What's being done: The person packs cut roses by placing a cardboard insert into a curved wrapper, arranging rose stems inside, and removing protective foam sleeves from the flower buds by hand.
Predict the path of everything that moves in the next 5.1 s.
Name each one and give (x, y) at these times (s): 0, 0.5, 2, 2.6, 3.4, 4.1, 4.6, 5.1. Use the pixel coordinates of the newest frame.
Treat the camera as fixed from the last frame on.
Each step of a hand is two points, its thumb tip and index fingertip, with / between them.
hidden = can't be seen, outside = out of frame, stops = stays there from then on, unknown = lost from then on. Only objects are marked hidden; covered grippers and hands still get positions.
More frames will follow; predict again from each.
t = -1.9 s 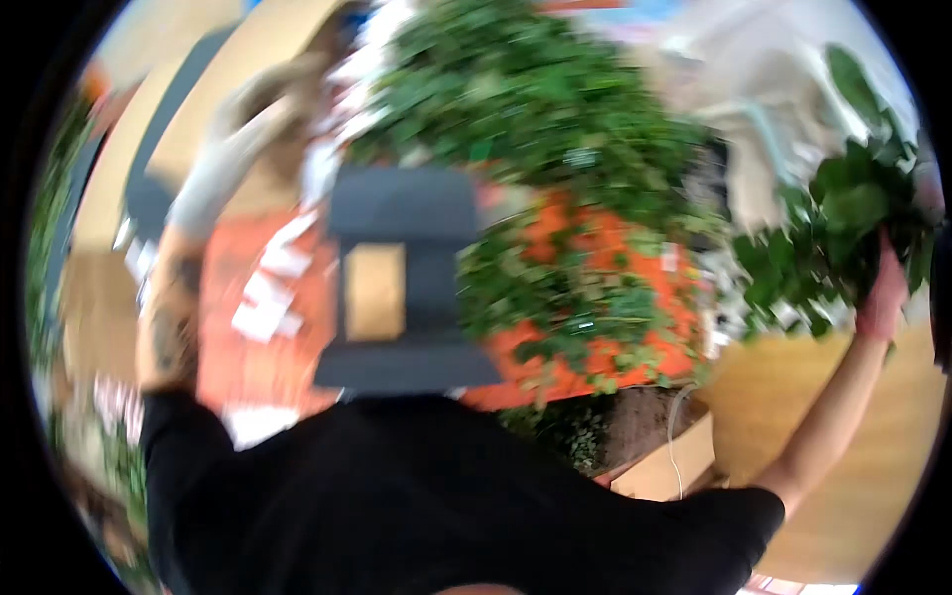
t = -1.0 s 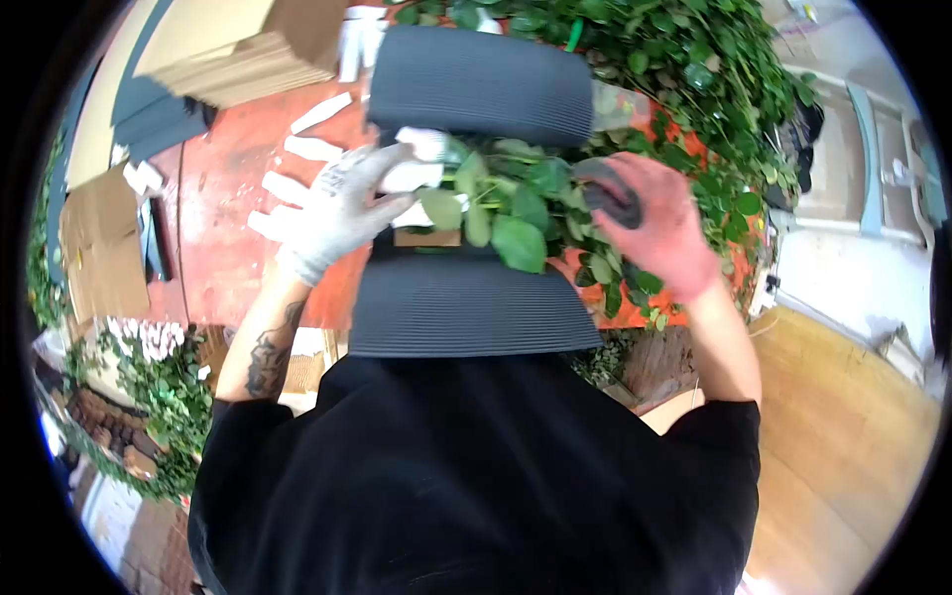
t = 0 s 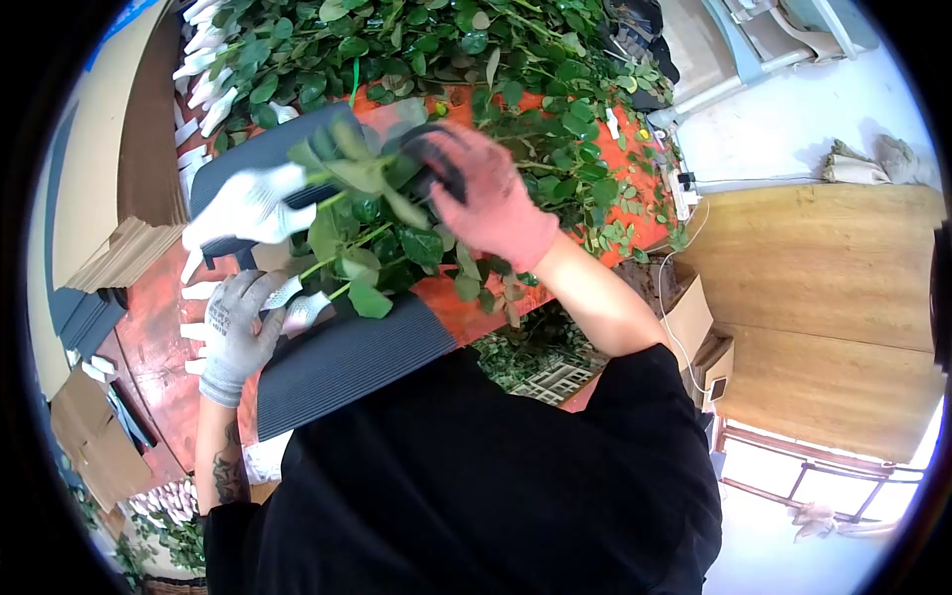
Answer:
bunch of pink roses: (390, 216) (367, 243) (374, 219) (401, 215) stops
single long-stemmed rose: hidden hidden (474, 213) (836, 145) (551, 209) outside (390, 266) (371, 278)
white foam sleeve: hidden hidden (359, 268) hidden (436, 247) (345, 296) (302, 322) (293, 328)
left hand: (279, 313)/(278, 277) (278, 313)/(272, 279) (299, 257)/(299, 245) (295, 263)/(292, 233) (276, 322)/(263, 278) (261, 321)/(249, 292) (274, 315)/(271, 289) (275, 340)/(270, 322)
right hand: (424, 191)/(415, 147) (380, 254)/(362, 227) (428, 249)/(437, 194) (913, 200)/(916, 202) (519, 229)/(481, 197) unknown

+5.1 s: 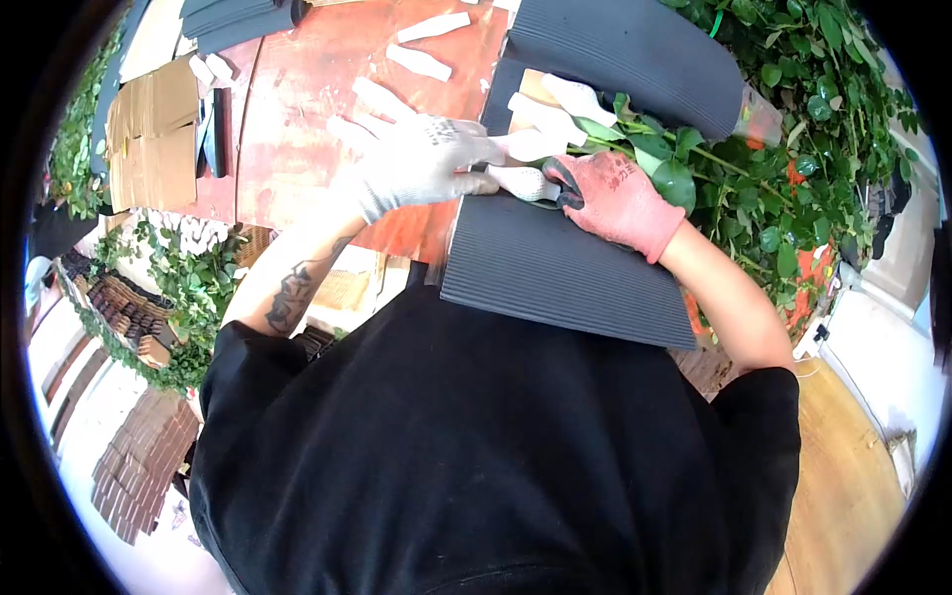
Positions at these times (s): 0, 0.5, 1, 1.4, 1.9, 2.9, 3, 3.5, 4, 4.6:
left hand: (492, 179)/(498, 156) (465, 176)/(464, 168) (522, 204)/(535, 186) (519, 208)/(531, 192) (513, 197)/(528, 179) (509, 179)/(528, 155) (529, 190)/(535, 173) (521, 194)/(521, 181) (504, 121)/(506, 112) (502, 149)/(543, 134)
right hand: (569, 205)/(561, 176) (570, 201)/(557, 170) (580, 196)/(571, 162) (590, 179)/(585, 154) (572, 187)/(566, 147) (575, 178)/(554, 143) (578, 178)/(570, 146) (575, 155)/(571, 119) stops

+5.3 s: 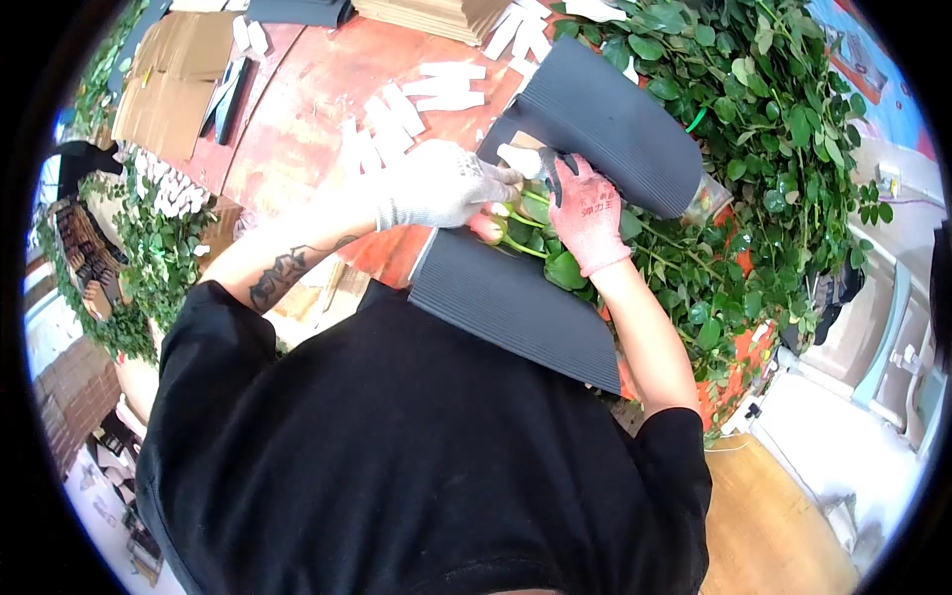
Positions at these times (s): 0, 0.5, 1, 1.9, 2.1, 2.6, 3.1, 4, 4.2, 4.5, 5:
left hand: (492, 206)/(513, 186) (502, 144)/(498, 135) (424, 120)/(442, 103) (497, 164)/(528, 170) (504, 176)/(525, 179) stops
right hand: (554, 195)/(557, 161) (565, 188)/(562, 159) (560, 196)/(552, 158) (550, 216)/(546, 195) (579, 237)/(576, 199) (799, 47)/(797, 37) (788, 25)/(800, 14) unknown

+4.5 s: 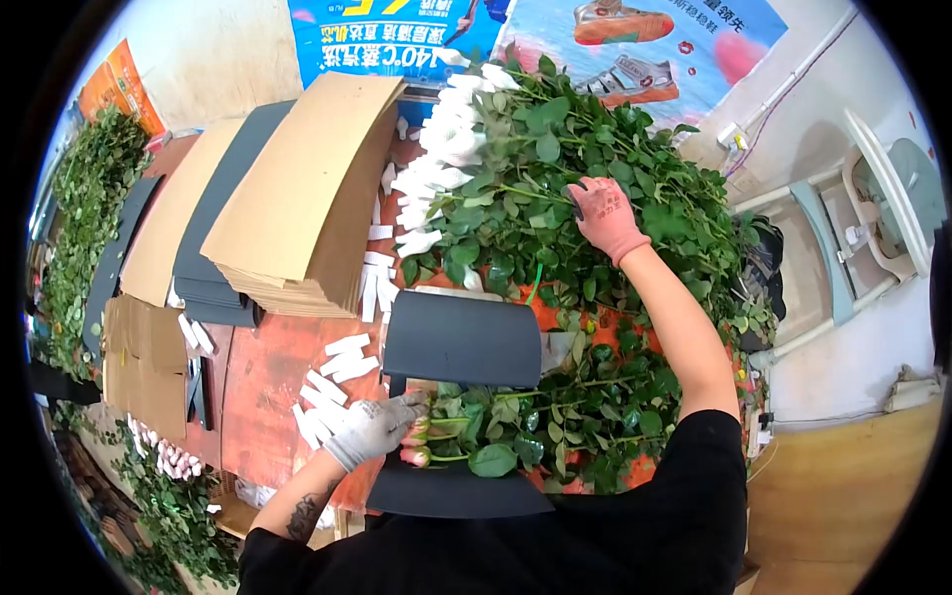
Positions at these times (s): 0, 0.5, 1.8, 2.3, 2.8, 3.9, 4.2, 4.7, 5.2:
single long-stemmed rose: hidden hidden hidden (519, 228) (670, 223) (552, 400) (505, 417) (499, 391) (496, 388)
white foam sleeve: hidden hidden hidden hidden (641, 106) (442, 376) (425, 408) (426, 381) (416, 382)
left hand: (408, 423)/(424, 413) (409, 421)/(424, 412) (413, 425)/(424, 411) (411, 426)/(426, 409) (413, 426)/(427, 411) (421, 452)/(422, 411) stops
right hand: (581, 211)/(575, 190) (504, 225)/(502, 221) (557, 173)/(556, 168) (505, 228)/(503, 211) (667, 254)/(681, 232) (583, 433)/(570, 408) (494, 437)/(482, 406) (466, 403)/(450, 384) (449, 397)/(439, 382)

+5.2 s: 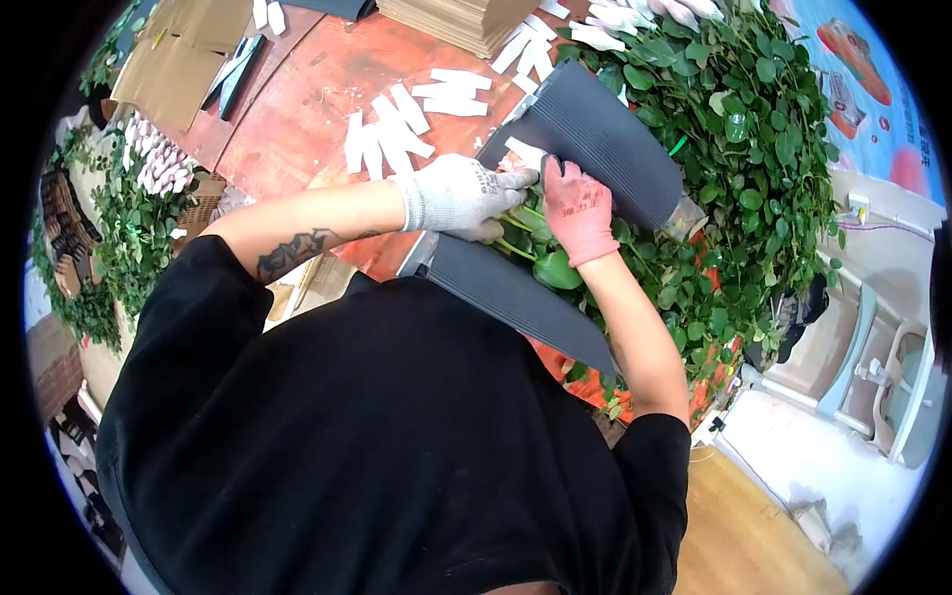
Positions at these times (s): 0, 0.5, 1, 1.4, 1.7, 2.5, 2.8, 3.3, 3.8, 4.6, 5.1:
single long-stemmed rose: (610, 211) (608, 214) (612, 220) (608, 220) (615, 227) (615, 227) (621, 227) (615, 223) stops
white foam sleeve: (528, 153) (526, 151) (527, 152) (521, 148) (458, 94) hidden hidden hidden hidden hidden hidden
left hand: (493, 228)/(512, 197) (506, 205)/(517, 184) (518, 146)/(495, 149) (513, 135)/(490, 137) (449, 95)/(444, 97) (507, 196)/(519, 187) (507, 150)/(538, 161) (495, 140)/(530, 155) (494, 160)/(521, 176) (507, 178)/(523, 180) (512, 196)/(537, 179)
right hand: (554, 189)/(553, 168) (548, 188)/(549, 174) (553, 194)/(554, 170) (555, 186)/(553, 169) (555, 187)/(553, 170) (564, 193)/(564, 176) (545, 199)/(553, 173) (530, 205)/(536, 173) (537, 217)/(546, 195) (526, 219)/(535, 203) (517, 239)/(526, 227)

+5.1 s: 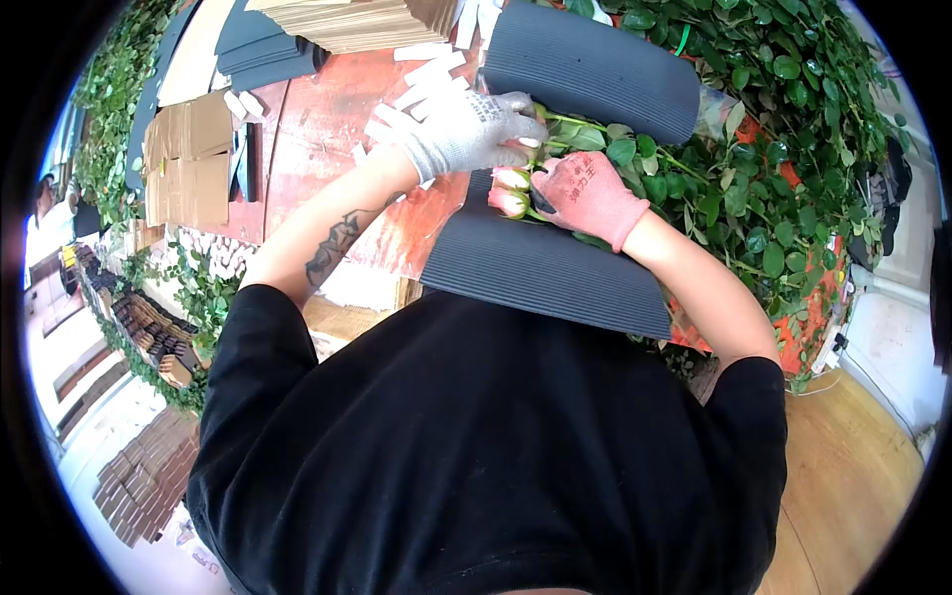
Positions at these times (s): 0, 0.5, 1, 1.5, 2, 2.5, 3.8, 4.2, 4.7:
bunch of pink roses: (628, 181) (630, 180) (621, 176) (617, 187) (592, 188) (592, 188) hidden hidden hidden
single long-stemmed rose: (598, 234) (598, 234) (591, 228) (598, 234) (577, 231) hidden hidden hidden hidden
black corrugated wrapper sheet: (592, 73) (592, 73) (592, 73) (592, 73) (592, 68) (548, 243) (598, 195) (594, 192) (590, 185)
small brown cardboard insert: hidden hidden hidden hidden hidden hidden (193, 126) (288, 109) (290, 104)
left hand: (519, 160)/(538, 133) (521, 164)/(538, 136) (523, 176)/(538, 138) (460, 156)/(487, 157) (401, 252)/(461, 182) (449, 216)/(490, 151) (203, 133)/(192, 134) (279, 126)/(270, 116) (300, 122)/(254, 117)
right hand: (546, 200)/(552, 185) (549, 206)/(552, 181) (540, 213)/(536, 191) (537, 201)/(544, 186) (688, 20)/(676, 28) (769, 336)/(719, 305) (547, 193)/(516, 167) (545, 194)/(516, 170) (543, 172)/(526, 138)

